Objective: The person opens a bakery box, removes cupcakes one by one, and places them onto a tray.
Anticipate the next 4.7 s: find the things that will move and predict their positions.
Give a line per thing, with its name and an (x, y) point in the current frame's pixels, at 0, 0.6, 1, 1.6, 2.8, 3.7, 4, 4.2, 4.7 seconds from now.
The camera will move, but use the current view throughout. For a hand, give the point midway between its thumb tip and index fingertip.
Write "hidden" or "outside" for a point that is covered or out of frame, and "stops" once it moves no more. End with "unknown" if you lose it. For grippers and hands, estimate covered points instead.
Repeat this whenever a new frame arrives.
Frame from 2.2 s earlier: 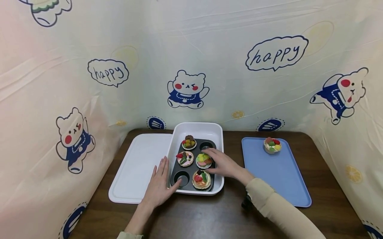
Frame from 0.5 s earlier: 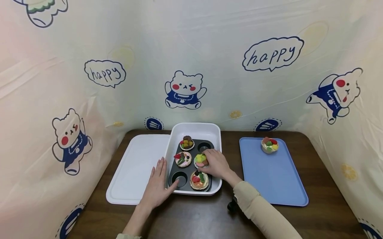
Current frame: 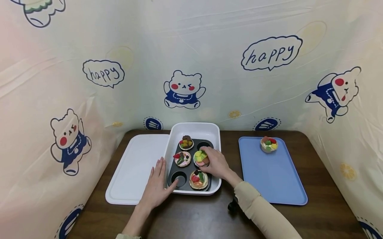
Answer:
cupcake with yellow, green and pink fruit topping: (201, 158) (203, 155) (204, 154) (211, 151) (240, 146) (247, 145) stops
right hand: (194, 158) (194, 156) (195, 155) (203, 150) (232, 145) (240, 145) stops

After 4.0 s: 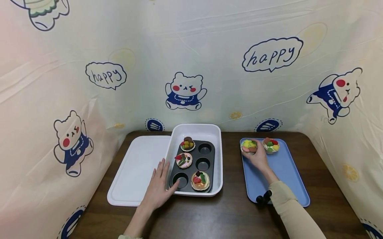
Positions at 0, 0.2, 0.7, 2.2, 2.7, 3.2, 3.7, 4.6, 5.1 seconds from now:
right hand: (242, 146) (243, 146) (242, 146) (244, 146) (246, 147) (243, 146) (234, 150) (209, 162) (200, 169)

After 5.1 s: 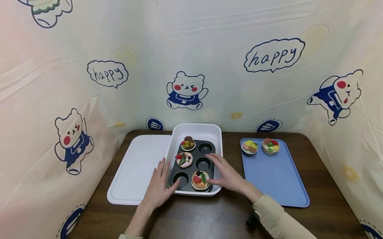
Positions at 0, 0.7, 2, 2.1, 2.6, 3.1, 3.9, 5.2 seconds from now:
cream cupcake with red berries and green leaves: (200, 181) (200, 181) (200, 180) (200, 181) (201, 180) (202, 176) (204, 174) (208, 164)
right hand: (201, 168) (195, 176) (192, 181) (192, 181) (193, 181) (194, 176) (194, 175) (202, 164)

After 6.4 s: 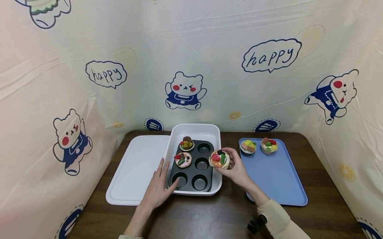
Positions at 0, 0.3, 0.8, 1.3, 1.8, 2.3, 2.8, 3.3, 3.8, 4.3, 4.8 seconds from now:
cream cupcake with red berries and green leaves: (220, 159) (225, 160) (233, 160) (243, 159) (258, 160) (269, 163) (275, 163) stops
right hand: (214, 159) (219, 159) (227, 158) (238, 158) (252, 158) (263, 161) (270, 161) stops

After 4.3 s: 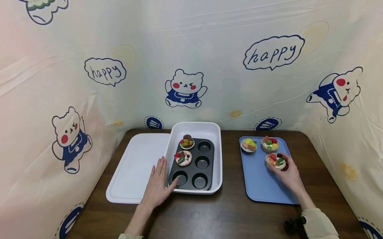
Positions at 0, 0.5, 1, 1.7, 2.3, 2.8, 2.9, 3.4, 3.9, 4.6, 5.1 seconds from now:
right hand: (271, 159) (271, 160) (265, 153) (226, 143) (202, 144) (190, 142) (189, 142) (185, 143) (179, 145) (179, 142) (180, 141)

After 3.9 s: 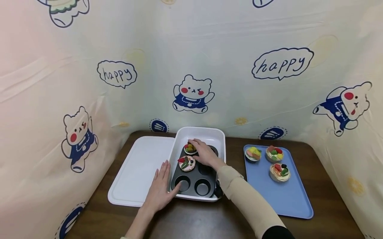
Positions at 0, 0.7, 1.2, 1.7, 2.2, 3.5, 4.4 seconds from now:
cupcake with chocolate and orange fruit topping: (190, 148) (190, 148) (191, 148) (191, 148) (195, 143) (204, 140) (234, 143)
right hand: (184, 148) (184, 146) (185, 145) (183, 147) (188, 142) (197, 139) (227, 141)

